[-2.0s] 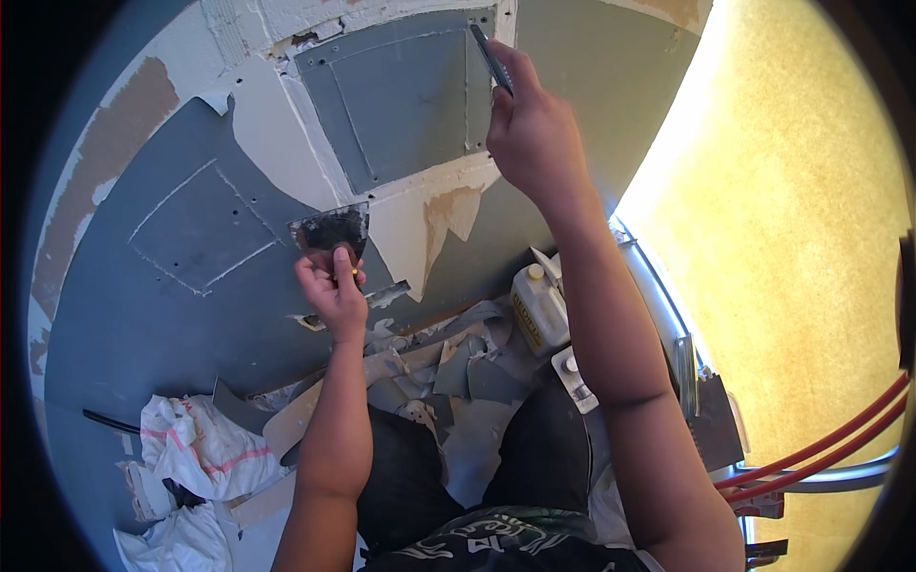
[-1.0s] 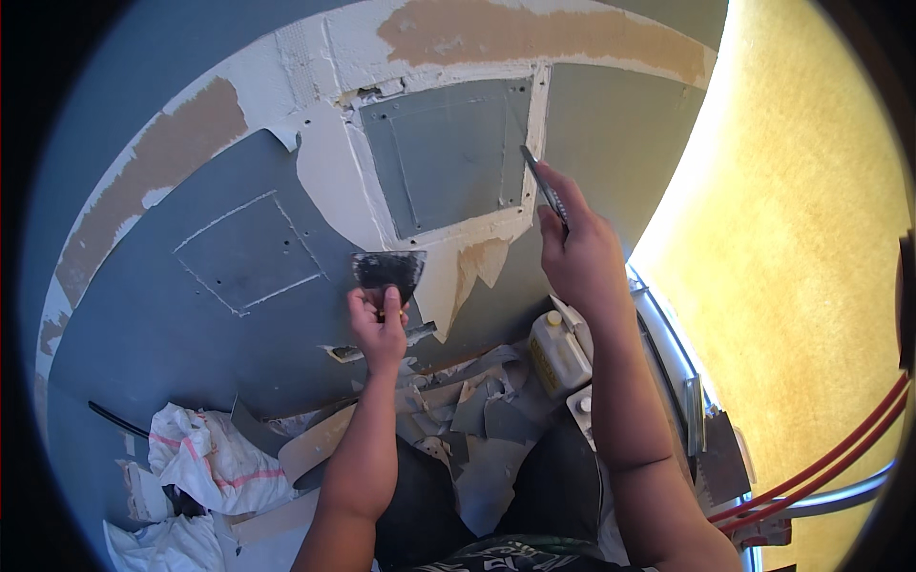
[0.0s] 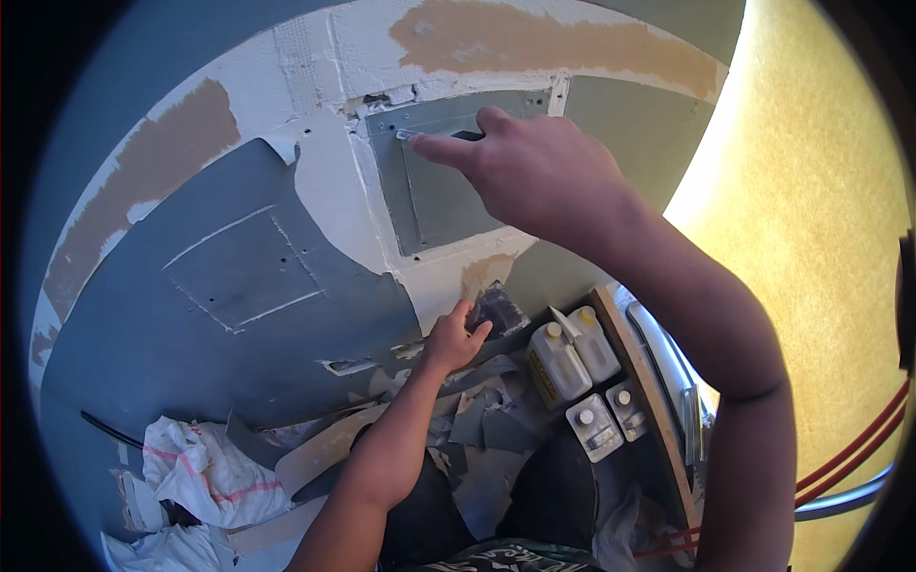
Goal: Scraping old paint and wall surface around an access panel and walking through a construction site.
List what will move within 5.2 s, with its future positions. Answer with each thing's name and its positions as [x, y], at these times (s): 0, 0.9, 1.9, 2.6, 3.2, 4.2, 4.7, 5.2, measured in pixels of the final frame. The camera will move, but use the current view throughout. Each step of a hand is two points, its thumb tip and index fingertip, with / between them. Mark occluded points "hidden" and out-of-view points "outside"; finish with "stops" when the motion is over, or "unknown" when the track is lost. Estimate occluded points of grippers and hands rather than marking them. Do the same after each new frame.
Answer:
wide metal putty knife: [491, 310] [488, 316] [469, 317] [479, 333] [498, 337] [509, 337] [494, 335] [487, 375]
dark-handled utility knife: [449, 137] [491, 130] [557, 124] [571, 135] [472, 142] [545, 123] [575, 124] [479, 261]
left hand: [487, 324]/[471, 308] [483, 327]/[473, 312] [462, 327]/[449, 313] [473, 342]/[462, 326] [495, 348]/[482, 330] [504, 345]/[493, 332] [487, 344]/[476, 331] [481, 382]/[473, 368]
right hand: [483, 161]/[430, 145] [528, 157]/[469, 138] [576, 149]/[534, 127] [584, 161]/[548, 131] [493, 171]/[443, 144] [556, 147]/[515, 126] [589, 144]/[555, 125] [498, 284]/[460, 262]

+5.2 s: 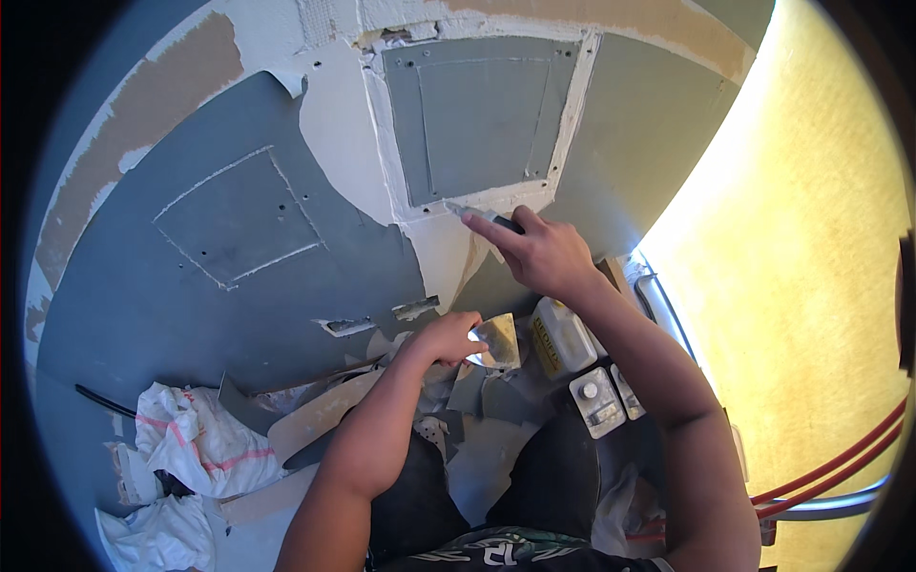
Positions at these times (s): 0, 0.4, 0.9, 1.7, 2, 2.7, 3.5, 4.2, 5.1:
wide metal putty knife: [490, 340] [495, 341] [501, 341] [500, 342] [492, 343] [500, 351] [487, 345] [522, 362] [441, 471]
dark-handled utility knife: [490, 217] [478, 210] [480, 198] [535, 187] [574, 186] [478, 201] [557, 188] [576, 190] [505, 407]
left hand: [483, 348]/[475, 333] [487, 348]/[478, 333] [495, 347]/[485, 333] [494, 347]/[484, 335] [484, 348]/[475, 335] [494, 356]/[485, 342] [480, 351]/[471, 339] [514, 366]/[510, 356] [448, 472]/[445, 457]
right hand: [508, 243]/[469, 216] [493, 235]/[455, 208] [500, 224]/[457, 204] [555, 209]/[518, 192] [581, 205]/[547, 185] [495, 227]/[453, 204] [571, 205]/[535, 189] [589, 217]/[548, 197] [504, 422]/[510, 403]

